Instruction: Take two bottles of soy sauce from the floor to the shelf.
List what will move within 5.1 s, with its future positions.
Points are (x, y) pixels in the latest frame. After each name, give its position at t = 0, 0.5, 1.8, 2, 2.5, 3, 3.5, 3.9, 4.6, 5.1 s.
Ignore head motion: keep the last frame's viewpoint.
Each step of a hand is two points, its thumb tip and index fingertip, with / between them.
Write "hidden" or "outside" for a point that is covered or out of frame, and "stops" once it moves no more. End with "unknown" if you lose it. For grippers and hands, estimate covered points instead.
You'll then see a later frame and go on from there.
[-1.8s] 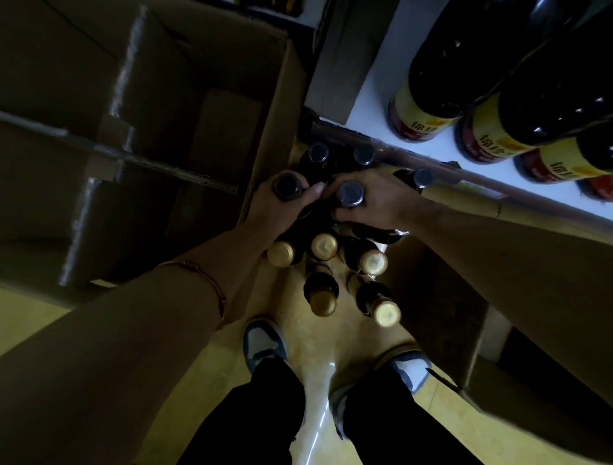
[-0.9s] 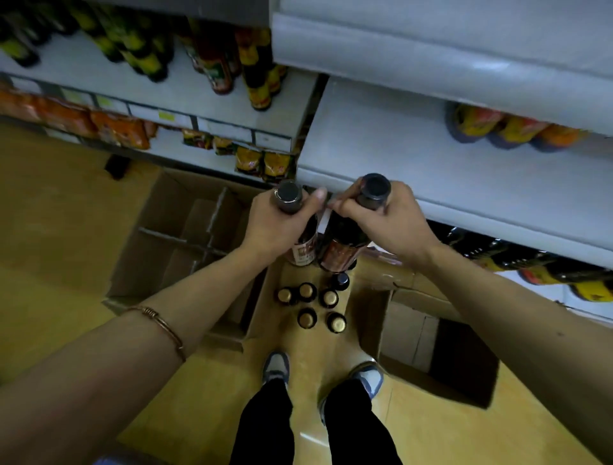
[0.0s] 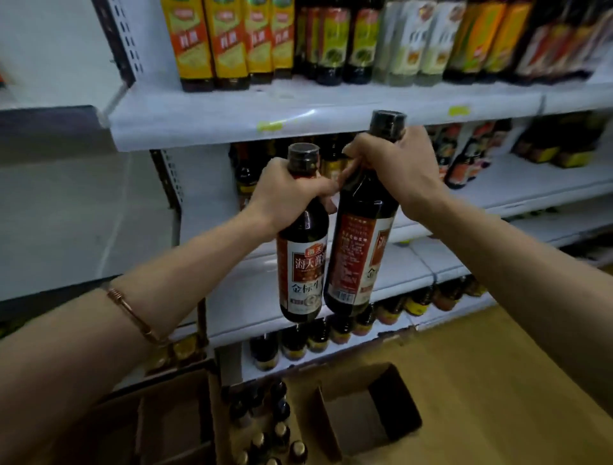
dark soy sauce bottle with red and white label: (303, 240) (528, 193) outside outside outside outside outside outside (603, 23) (585, 22)
dark soy sauce bottle with red and white label: (362, 222) outside outside outside outside outside outside outside (603, 26) (583, 25)
left hand: (335, 185)/(331, 201) (590, 135)/(597, 142) outside outside outside outside outside outside/(611, 26) (583, 53)/(567, 41) (569, 52)/(551, 41)
right hand: (345, 146)/(348, 164) outside outside outside outside outside outside outside (591, 50)/(584, 34) (569, 51)/(565, 37)

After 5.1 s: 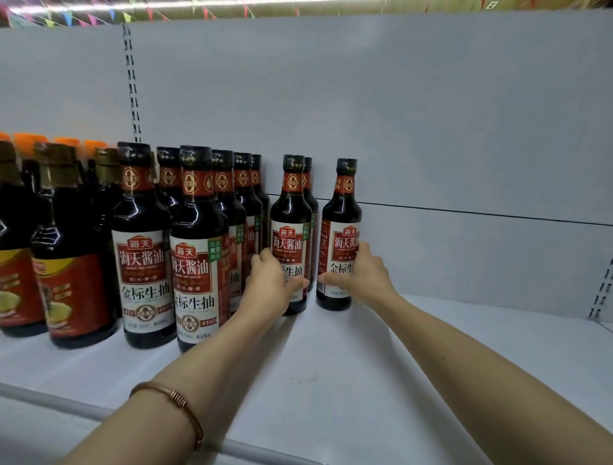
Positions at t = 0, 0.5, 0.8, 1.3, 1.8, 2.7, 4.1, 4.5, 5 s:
dark soy sauce bottle with red and white label: (290, 235) (290, 235) (291, 234) (292, 236) (293, 258) hidden hidden hidden hidden
left hand: (308, 278)/(277, 253) (306, 273)/(273, 248) (306, 273)/(273, 248) (306, 282)/(272, 256) (176, 392)/(192, 387) unknown
right hand: (317, 277)/(345, 249) (316, 268)/(349, 244) (318, 264)/(351, 244) (325, 257)/(345, 238) (128, 348)/(134, 311) unknown

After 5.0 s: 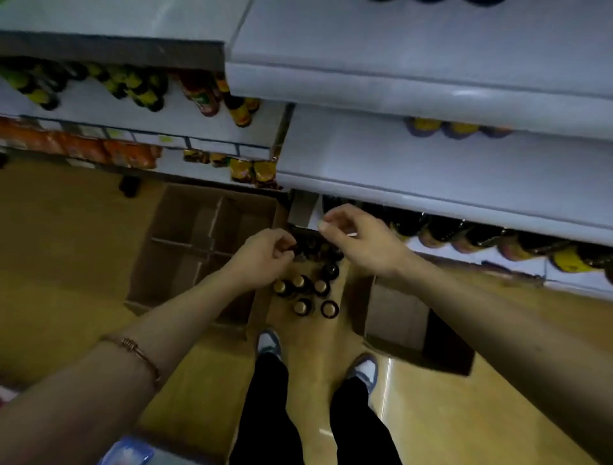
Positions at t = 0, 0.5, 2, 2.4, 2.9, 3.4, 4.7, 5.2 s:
dark soy sauce bottle with red and white label: (298, 249) (298, 249) (285, 243) (273, 222) (235, 164) hidden hidden hidden
dark soy sauce bottle with red and white label: (312, 249) (312, 249) (302, 234) (302, 219) (303, 182) hidden hidden hidden
left hand: (292, 251)/(296, 238) (283, 251)/(288, 234) (291, 241)/(292, 234) (287, 218)/(286, 213) (270, 151)/(275, 159) unknown
right hand: (318, 219)/(320, 214) (306, 240)/(313, 237) (294, 228)/(300, 224) (291, 209)/(298, 211) (282, 139)/(302, 151) unknown

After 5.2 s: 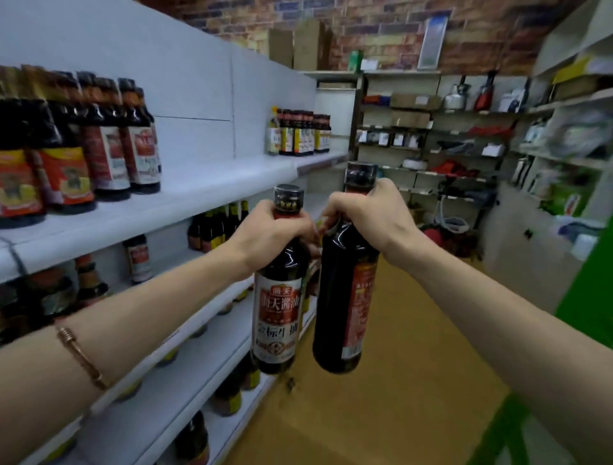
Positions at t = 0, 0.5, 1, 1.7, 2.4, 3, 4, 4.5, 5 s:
dark soy sauce bottle with red and white label: (281, 285) (274, 206) (265, 148) (221, 131) (194, 134) (191, 132) (172, 133) (167, 131) (166, 131)
dark soy sauce bottle with red and white label: (346, 275) (309, 193) (287, 145) (243, 132) (205, 134) (204, 133) (196, 134) (172, 133) (166, 132)
left hand: (311, 231)/(316, 235) (285, 177)/(288, 178) (266, 123)/(271, 126) (224, 106)/(225, 110) (182, 107)/(189, 113) (197, 135)/(171, 126) (175, 149)/(143, 123) (168, 147)/(134, 118) (167, 148)/(133, 120)
right hand: (327, 207)/(325, 222) (293, 156)/(293, 165) (269, 114)/(269, 119) (226, 102)/(228, 107) (182, 106)/(188, 115) (188, 114)/(185, 119) (193, 153)/(187, 125) (166, 154)/(167, 136) (158, 152)/(166, 137)

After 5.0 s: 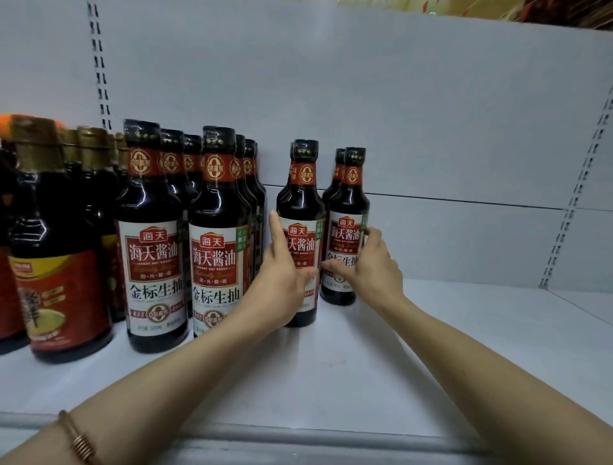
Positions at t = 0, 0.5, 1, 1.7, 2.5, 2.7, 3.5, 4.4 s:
dark soy sauce bottle with red and white label: (300, 235) (297, 235) (301, 237) (376, 276) hidden hidden hidden hidden
left hand: (316, 263)/(269, 205) (316, 263)/(266, 206) (313, 263)/(265, 212) outside/(260, 464) unknown
right hand: (322, 259)/(360, 234) (324, 261)/(352, 234) (346, 260)/(362, 239) (298, 403)/(282, 357) unknown

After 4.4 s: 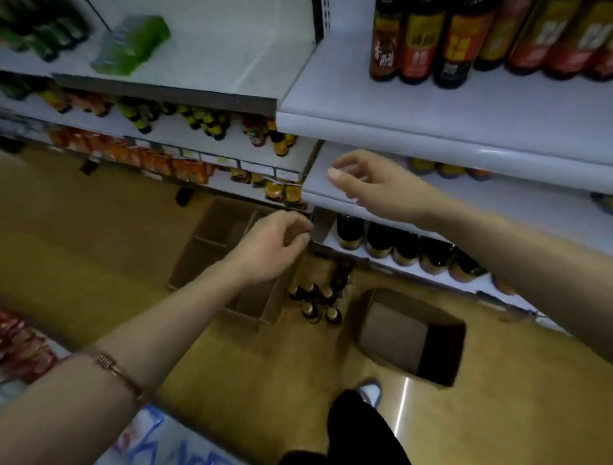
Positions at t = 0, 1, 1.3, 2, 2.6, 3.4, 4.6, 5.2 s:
dark soy sauce bottle with red and white label: (338, 284) (338, 284) (338, 284) (340, 285) (337, 263) (342, 226) hidden hidden
dark soy sauce bottle with red and white label: (344, 269) (344, 269) (344, 269) (347, 268) (370, 260) (395, 253) hidden hidden
left hand: (308, 233)/(313, 222) (325, 269)/(333, 259) (328, 280)/(337, 268) (345, 289)/(348, 281) (350, 261)/(344, 262) (363, 220)/(353, 226) unknown
right hand: (328, 169)/(331, 162) (345, 250)/(350, 248) (342, 267)/(354, 260) (339, 264)/(344, 260) (364, 249)/(368, 246) (393, 220)/(391, 217) unknown

